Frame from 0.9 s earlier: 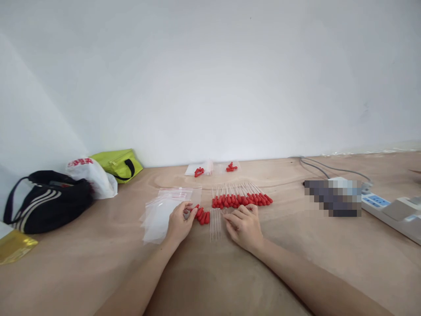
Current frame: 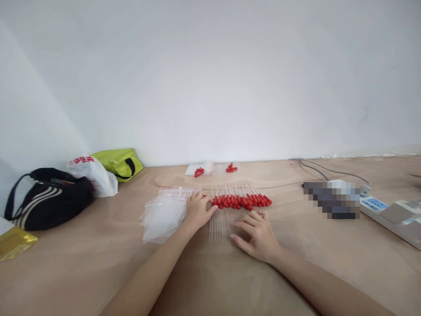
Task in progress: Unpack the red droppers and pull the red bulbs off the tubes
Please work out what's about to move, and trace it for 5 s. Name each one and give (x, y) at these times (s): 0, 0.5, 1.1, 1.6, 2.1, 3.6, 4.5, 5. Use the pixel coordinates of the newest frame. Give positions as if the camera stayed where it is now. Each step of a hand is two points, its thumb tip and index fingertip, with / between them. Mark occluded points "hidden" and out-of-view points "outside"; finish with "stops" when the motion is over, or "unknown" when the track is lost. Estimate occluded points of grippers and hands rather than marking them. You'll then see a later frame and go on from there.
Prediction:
red dropper bulb: (213, 203) (211, 214) (219, 224) (220, 229) (220, 234) (194, 208) hidden hidden
clear dropper tube: (216, 191) (225, 206) (230, 224) (228, 229) (228, 234) (223, 224) (226, 223) hidden
red dropper bulb: hidden hidden hidden hidden hidden (213, 204) (208, 203) (220, 228)
clear dropper tube: hidden hidden hidden hidden hidden (215, 192) (218, 192) (230, 228)
left hand: (215, 206)/(213, 204) (204, 216)/(207, 216) (215, 231)/(220, 219) (219, 231)/(224, 228) (217, 232)/(220, 239) (195, 209)/(196, 206) (206, 206)/(207, 206) (212, 228)/(216, 227)
right hand: (233, 235)/(233, 228) (237, 225)/(232, 211) (234, 225)/(229, 223) (228, 230)/(225, 227) (230, 234)/(227, 234) (217, 236)/(221, 222) (243, 221)/(239, 212) (231, 229)/(225, 222)

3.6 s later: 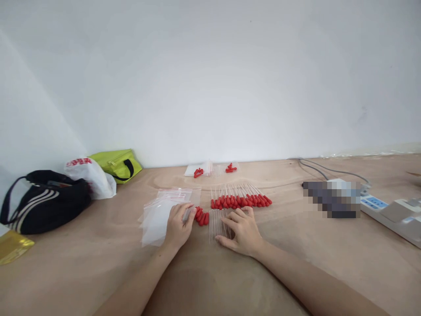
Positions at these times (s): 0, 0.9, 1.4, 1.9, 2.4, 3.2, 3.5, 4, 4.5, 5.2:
red dropper bulb: (212, 205) (207, 203) (220, 229) (221, 234) (201, 227) (189, 207) hidden hidden hidden hidden
clear dropper tube: (214, 193) (218, 193) (230, 229) (229, 233) (235, 227) (224, 224) (224, 225) (224, 225) hidden hidden
red dropper bulb: hidden hidden (205, 204) (205, 204) (205, 204) (205, 204) (205, 204) (204, 202) (208, 225) (221, 232)
clear dropper tube: hidden hidden (208, 193) (208, 193) (208, 193) (208, 193) (208, 193) (209, 193) (224, 213) (229, 232)
left hand: (194, 210)/(195, 207) (206, 207)/(206, 207) (212, 229)/(216, 228) (220, 233)/(222, 235) (199, 225)/(205, 224) (189, 206)/(191, 206) (197, 205)/(194, 207) (206, 201)/(203, 206) (207, 224)/(206, 226) (220, 232)/(223, 232)
right hand: (217, 237)/(221, 222) (243, 222)/(239, 212) (231, 230)/(225, 223) (231, 233)/(225, 232) (239, 225)/(233, 222) (221, 233)/(223, 223) (224, 227)/(226, 221) (234, 217)/(232, 221) (240, 227)/(238, 207) (234, 232)/(231, 232)

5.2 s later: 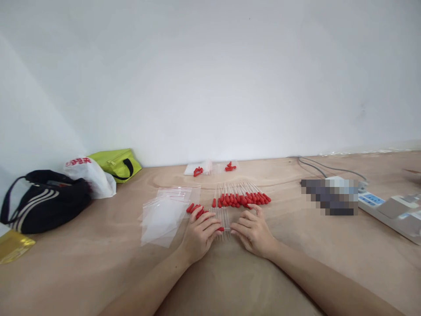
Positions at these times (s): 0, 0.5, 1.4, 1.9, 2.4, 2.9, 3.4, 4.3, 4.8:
red dropper bulb: (220, 229) (220, 234) (187, 199) hidden hidden hidden hidden hidden hidden
clear dropper tube: (229, 229) (228, 233) (235, 217) (228, 223) (227, 224) (227, 224) hidden hidden hidden
red dropper bulb: (214, 203) (214, 203) (214, 203) (214, 203) (214, 202) (204, 196) (218, 226) (221, 235) (195, 213)
clear dropper tube: (215, 191) (215, 191) (215, 191) (215, 191) (215, 190) (211, 187) (228, 225) (228, 235) (237, 216)
left hand: (220, 229)/(223, 230) (218, 231)/(218, 237) (185, 203)/(185, 197) (191, 203)/(191, 200) (215, 199)/(210, 204) (204, 198)/(204, 201) (218, 225)/(216, 229) (221, 233)/(220, 237) (193, 217)/(198, 211)
right hand: (233, 230)/(231, 230) (235, 233)/(234, 235) (242, 218)/(235, 216) (227, 231)/(228, 217) (234, 222)/(233, 218) (241, 218)/(238, 207) (231, 227)/(227, 221) (235, 234)/(233, 235) (246, 220)/(240, 218)

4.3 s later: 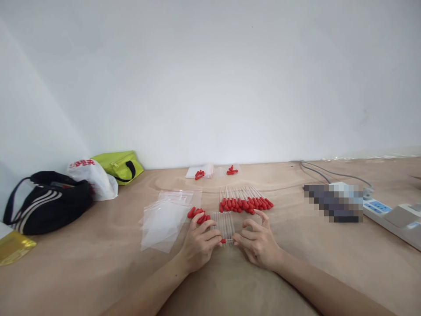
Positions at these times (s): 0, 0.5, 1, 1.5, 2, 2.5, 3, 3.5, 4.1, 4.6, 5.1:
red dropper bulb: (223, 241) (197, 218) (199, 218) hidden hidden hidden hidden hidden hidden hidden hidden
clear dropper tube: (230, 241) (239, 221) (234, 224) (232, 227) hidden hidden hidden hidden hidden hidden hidden
red dropper bulb: hidden hidden (221, 207) (221, 207) (226, 206) (220, 203) (225, 232) (224, 237) (225, 242) (199, 222) (200, 221)
clear dropper tube: hidden hidden hidden (223, 195) (225, 194) (229, 194) (236, 231) (233, 237) (233, 242) (241, 224) (238, 226)
left hand: (223, 238)/(222, 243) (194, 221)/(200, 215) (203, 217)/(203, 219) (210, 219)/(210, 217) (230, 207)/(229, 205) (216, 208)/(218, 206) (217, 233)/(222, 232) (225, 237)/(224, 239) (221, 240)/(221, 247) (196, 227)/(202, 220) (205, 219)/(204, 218)
right hand: (237, 240)/(235, 241) (248, 226)/(243, 223) (243, 221)/(238, 221) (230, 234)/(234, 224) (236, 225)/(235, 221) (242, 222)/(239, 213) (237, 230)/(232, 227) (237, 238)/(233, 238) (238, 242)/(237, 243) (250, 226)/(243, 222) (246, 223)/(242, 223)

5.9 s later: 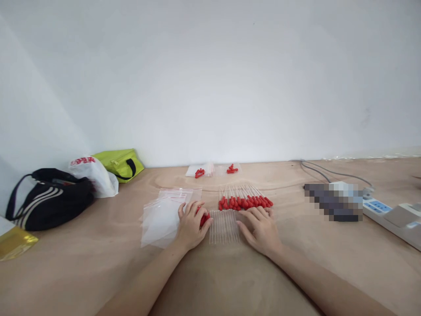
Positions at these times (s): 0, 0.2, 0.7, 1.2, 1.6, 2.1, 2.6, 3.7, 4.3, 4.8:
red dropper bulb: hidden (250, 203) (249, 201) (229, 225) (218, 228) (224, 235) (224, 239) (189, 205) hidden hidden
clear dropper tube: hidden (245, 192) (244, 191) (229, 207) (233, 223) (233, 235) (233, 239) (240, 222) (238, 226) (238, 226)
left hand: (209, 218)/(207, 217) (206, 215)/(209, 215) (207, 217)/(209, 212) (228, 225)/(230, 236) (222, 229)/(218, 231) (226, 237)/(223, 236) (224, 239)/(219, 244) (192, 206)/(190, 205) (192, 211)/(194, 207) (219, 233)/(222, 234)
right hand: (240, 221)/(240, 214) (247, 209)/(247, 202) (248, 207)/(245, 203) (232, 237)/(230, 238) (243, 234)/(239, 230) (238, 235)/(236, 234) (240, 238)/(240, 240) (246, 222)/(243, 224) (238, 229)/(238, 220) (253, 206)/(249, 204)

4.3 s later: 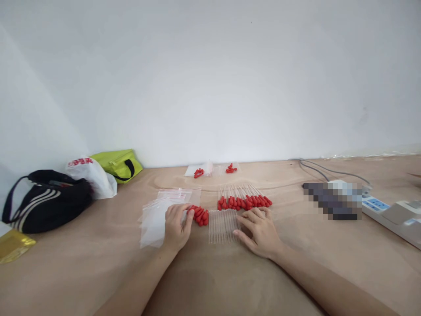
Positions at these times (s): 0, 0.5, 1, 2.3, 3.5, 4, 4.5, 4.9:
red dropper bulb: (251, 203) (251, 201) (231, 224) (213, 238) (182, 210) hidden hidden hidden
clear dropper tube: (246, 191) (246, 191) (235, 208) (238, 236) (240, 224) (242, 227) stops
left hand: (192, 212)/(193, 207) (218, 233)/(221, 234) (230, 221)/(233, 231) (212, 236)/(216, 240) (185, 207)/(185, 205) (193, 214)/(190, 204) (210, 223)/(211, 218) (212, 224)/(216, 222)
right hand: (237, 228)/(237, 219) (252, 205)/(249, 203) (235, 234)/(231, 234) (243, 236)/(241, 237) (244, 222)/(243, 216) (253, 208)/(252, 210) (252, 201)/(252, 200) (249, 201)/(249, 202)

